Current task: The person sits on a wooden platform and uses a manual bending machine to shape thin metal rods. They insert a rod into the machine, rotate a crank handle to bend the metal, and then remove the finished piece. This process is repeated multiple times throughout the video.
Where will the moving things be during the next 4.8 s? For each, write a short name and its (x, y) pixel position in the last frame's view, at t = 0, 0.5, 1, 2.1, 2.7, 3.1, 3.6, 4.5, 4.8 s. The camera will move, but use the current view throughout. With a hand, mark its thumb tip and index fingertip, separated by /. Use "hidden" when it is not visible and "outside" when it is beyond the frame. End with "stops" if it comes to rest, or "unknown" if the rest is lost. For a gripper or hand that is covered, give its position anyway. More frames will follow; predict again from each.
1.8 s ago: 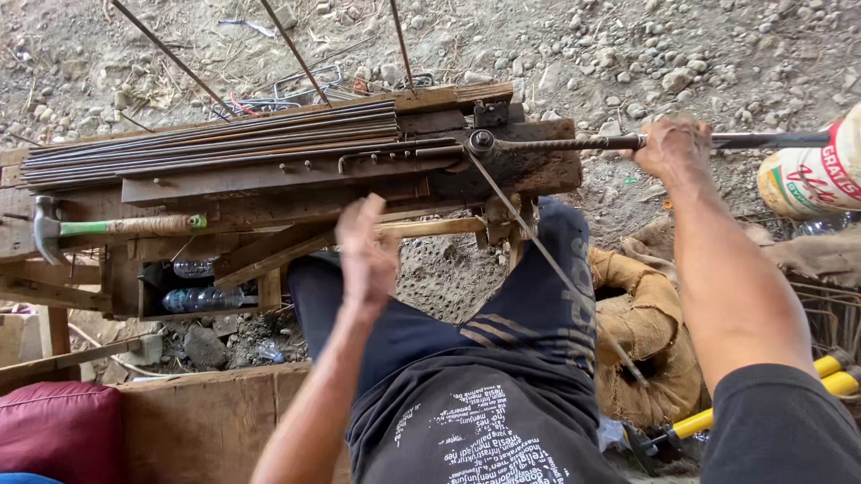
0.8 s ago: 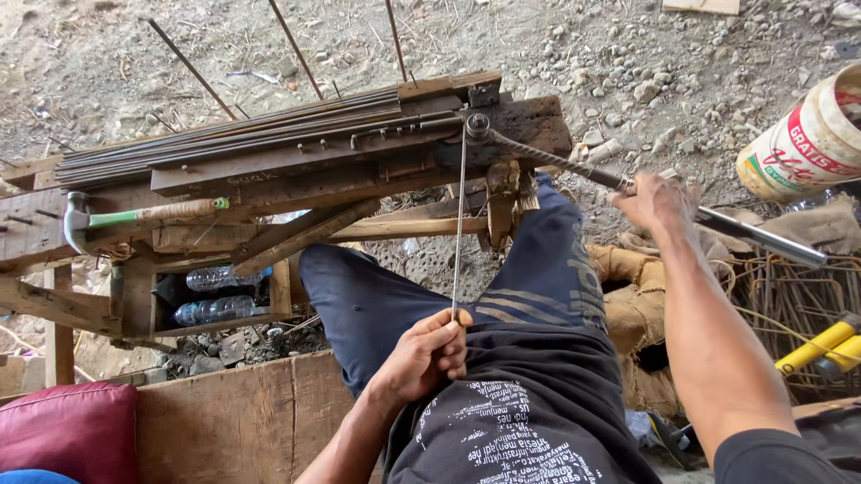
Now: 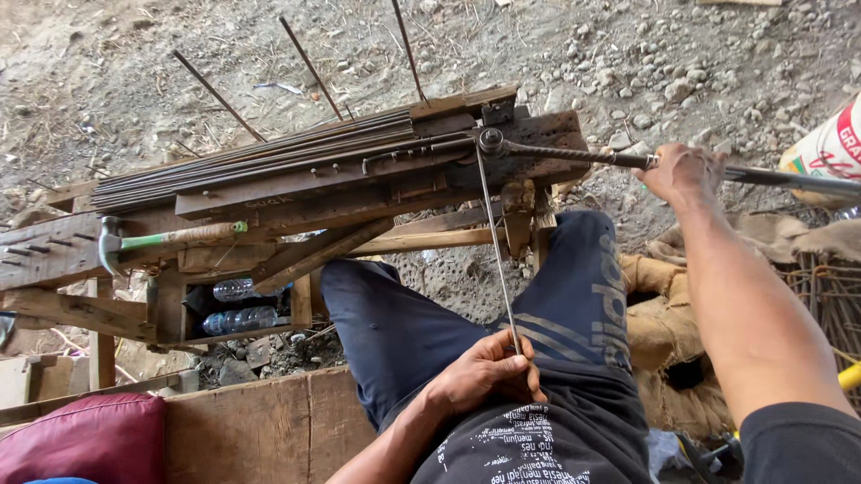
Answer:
thin bent steel rod: (487, 199) (490, 199) (436, 123) (370, 146) (383, 106) (434, 110) (455, 137) (463, 137) (464, 137)
steel bender lever handle: (666, 164) (669, 159) (665, 147) (447, 26) stops
left hand: (526, 362)/(528, 354) (525, 321)/(539, 318) (484, 269)/(486, 295) (487, 298)/(491, 296) (413, 258)/(426, 240) (353, 192)/(372, 198) (392, 214)/(408, 221) (427, 208)/(423, 189) (424, 208)/(419, 186)
right hand: (628, 172)/(660, 168) (629, 165)/(660, 150) (631, 158)/(655, 149) (421, 216)/(407, 220) (465, 190)/(451, 206) (550, 150)/(535, 175) (565, 157)/(567, 168) (540, 128)/(541, 134) (515, 132)/(520, 139)

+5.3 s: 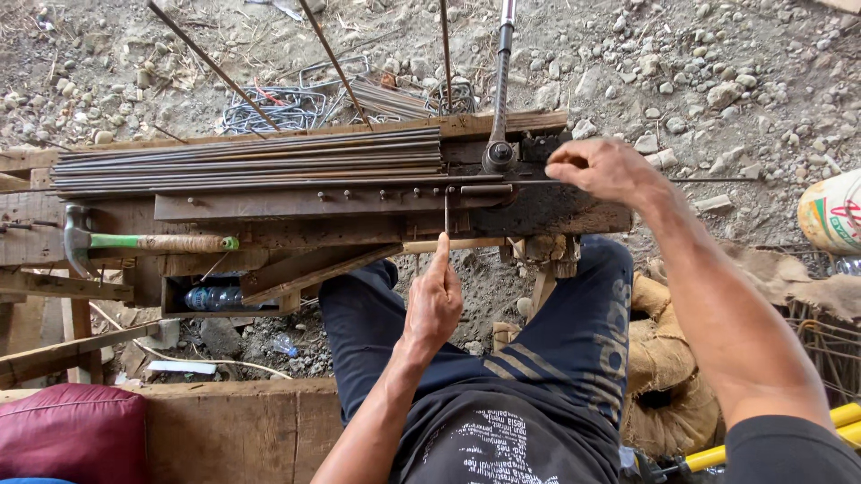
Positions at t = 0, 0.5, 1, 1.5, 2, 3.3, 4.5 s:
thin bent steel rod: (500, 183) (497, 185) (496, 188) (495, 187) (502, 184) (507, 222) (500, 214)
steel bender lever handle: (506, 38) (506, 33) (625, 74) (651, 102) (677, 128) (693, 294) (712, 247)
left hand: (449, 270)/(444, 235) (451, 274)/(440, 237) (448, 278)/(438, 242) (446, 274)/(439, 242) (442, 302)/(439, 238) (453, 315)/(451, 249) (441, 293)/(446, 250)
right hand: (555, 174)/(553, 171) (538, 90)/(491, 86) (627, 79)/(630, 88) (652, 117)/(665, 115) (679, 134)/(680, 145) (677, 294)/(693, 304) (691, 251)/(707, 234)

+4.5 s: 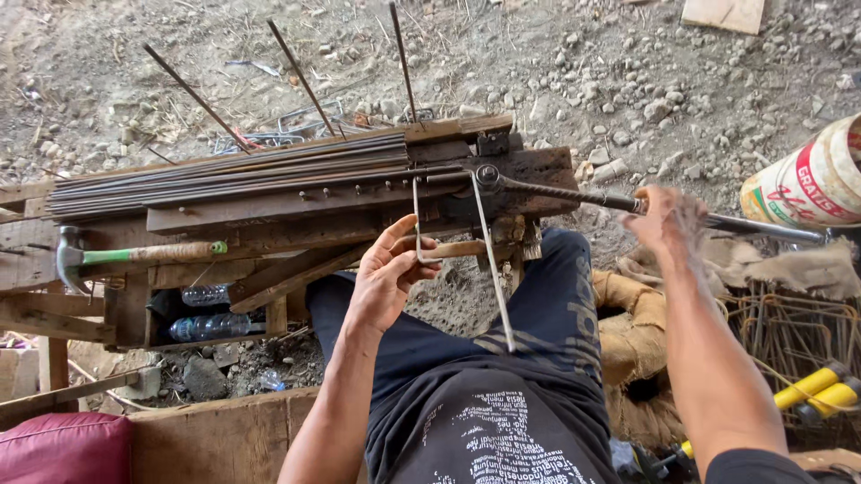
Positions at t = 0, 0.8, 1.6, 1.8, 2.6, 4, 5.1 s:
thin bent steel rod: (457, 181) (438, 155) (428, 149) (425, 146) (424, 102) (416, 197) (407, 201)
steel bender lever handle: (646, 207) (448, 44) stops
left hand: (413, 255)/(415, 219) (387, 112)/(398, 118) (393, 58)/(381, 87) (383, 61)/(383, 90) (450, 148)/(443, 130) (368, 221)/(372, 202) (363, 219)/(354, 192)
right hand: (629, 213)/(640, 197) (459, 39)/(466, 63) (449, 8)/(459, 33) (440, 7)/(455, 28) (447, 19)/(449, 39) (555, 163)/(540, 163) (513, 168)/(512, 184)

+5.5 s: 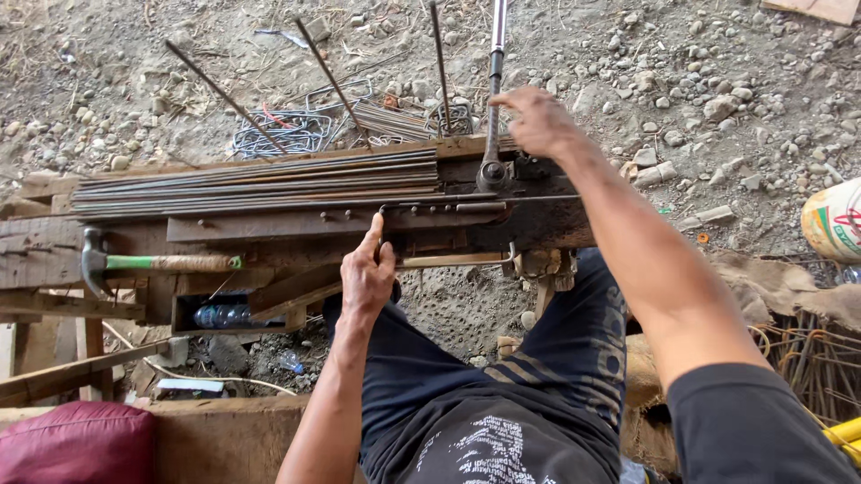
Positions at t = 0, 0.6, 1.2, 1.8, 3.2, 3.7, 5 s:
steel bender lever handle: (496, 65) (557, 88) (648, 111) (668, 132) (714, 313) (713, 278) (699, 296)
left hand: (385, 247)/(377, 213) (386, 248)/(375, 218) (392, 240)/(375, 216) (516, 265)/(508, 273) (508, 266)/(502, 280) (509, 272)/(505, 271) (498, 269)/(506, 257)
right hand: (523, 125)/(489, 103) (552, 104)/(549, 106) (652, 115)/(661, 122) (679, 140)/(676, 145) (677, 306)/(699, 314) (678, 279)/(709, 290) (683, 298)/(698, 299)

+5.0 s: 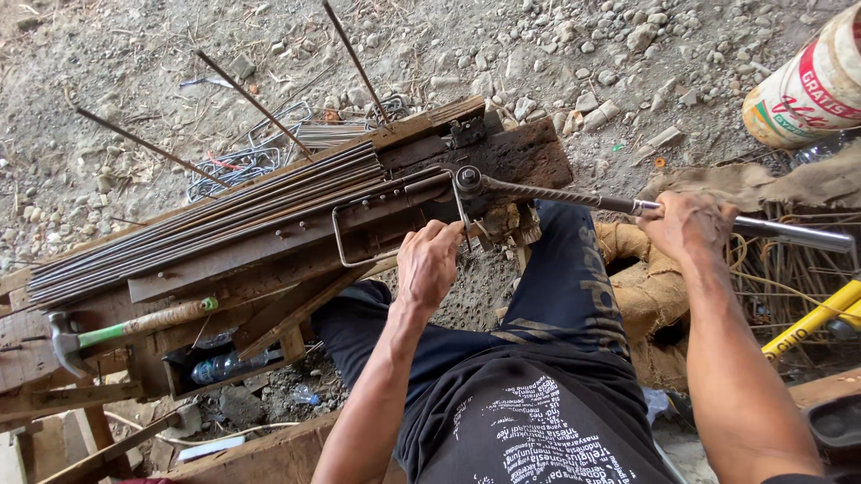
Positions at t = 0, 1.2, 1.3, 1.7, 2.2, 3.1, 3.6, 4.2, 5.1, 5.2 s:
thin bent steel rod: (398, 218) (405, 216) (388, 199) (361, 209) (437, 241) stops
steel bender lever handle: (648, 208) (652, 164) (647, 160) (643, 162) (644, 161) (614, 110) (543, 61) stops
left hand: (458, 237)/(463, 224) (365, 252)/(358, 252) (338, 218)/(339, 231) (420, 273)/(425, 266) (491, 302)/(475, 273) (498, 295)/(471, 250) (500, 294)/(475, 252) (498, 296)/(474, 252) (478, 232)/(398, 211) (478, 231)/(398, 211)
right hand: (639, 218)/(654, 214) (644, 173)/(659, 172) (649, 169)/(661, 172) (645, 171)/(660, 170) (645, 169)/(655, 169) (586, 119)/(611, 128) (531, 49)/(536, 71) (546, 77)/(553, 80) (527, 52)/(540, 63) (529, 69)/(550, 71)

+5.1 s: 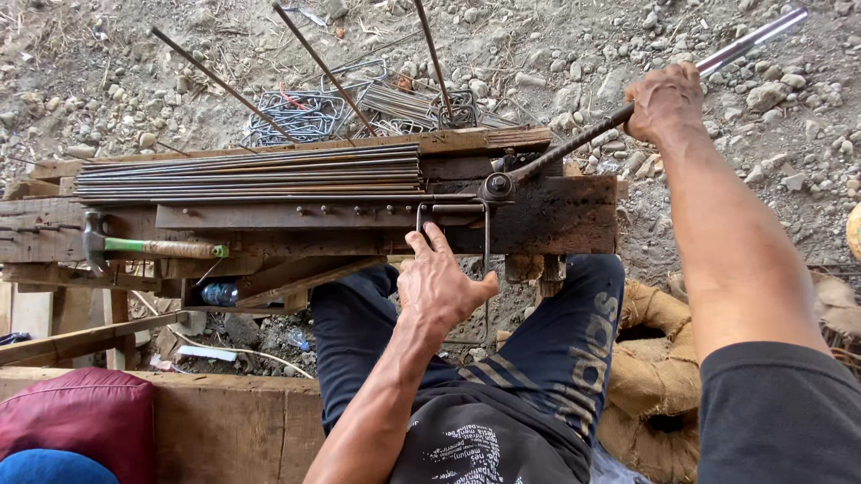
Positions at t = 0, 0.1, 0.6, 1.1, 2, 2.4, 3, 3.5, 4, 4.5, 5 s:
thin bent steel rod: (452, 272) (454, 272) (452, 270) (458, 270) (455, 285) (453, 287) (450, 282) (465, 213) (374, 215) (445, 295) (458, 316)
steel bender lever handle: (643, 104) (647, 104) (689, 159) (716, 236) (697, 326) (687, 348) (661, 378) (713, 226) (681, 165) stops
left hand: (496, 274)/(423, 223) (496, 273)/(424, 223) (491, 278)/(426, 227) (515, 320)/(453, 251) (493, 337)/(495, 298) (490, 338)/(495, 299) (491, 339)/(494, 301) (504, 229)/(489, 226) (244, 233)/(257, 257) (411, 350)/(410, 345) (418, 359)/(421, 357)
right hand: (625, 88)/(635, 105) (622, 106)/(643, 116) (681, 172)/(669, 173) (682, 230)/(686, 236) (650, 304)/(680, 302) (647, 330)/(667, 332) (622, 353)/(641, 371) (670, 226)/(689, 217) (544, 201)/(555, 175) (495, 192)/(448, 186) (471, 336)/(399, 292)

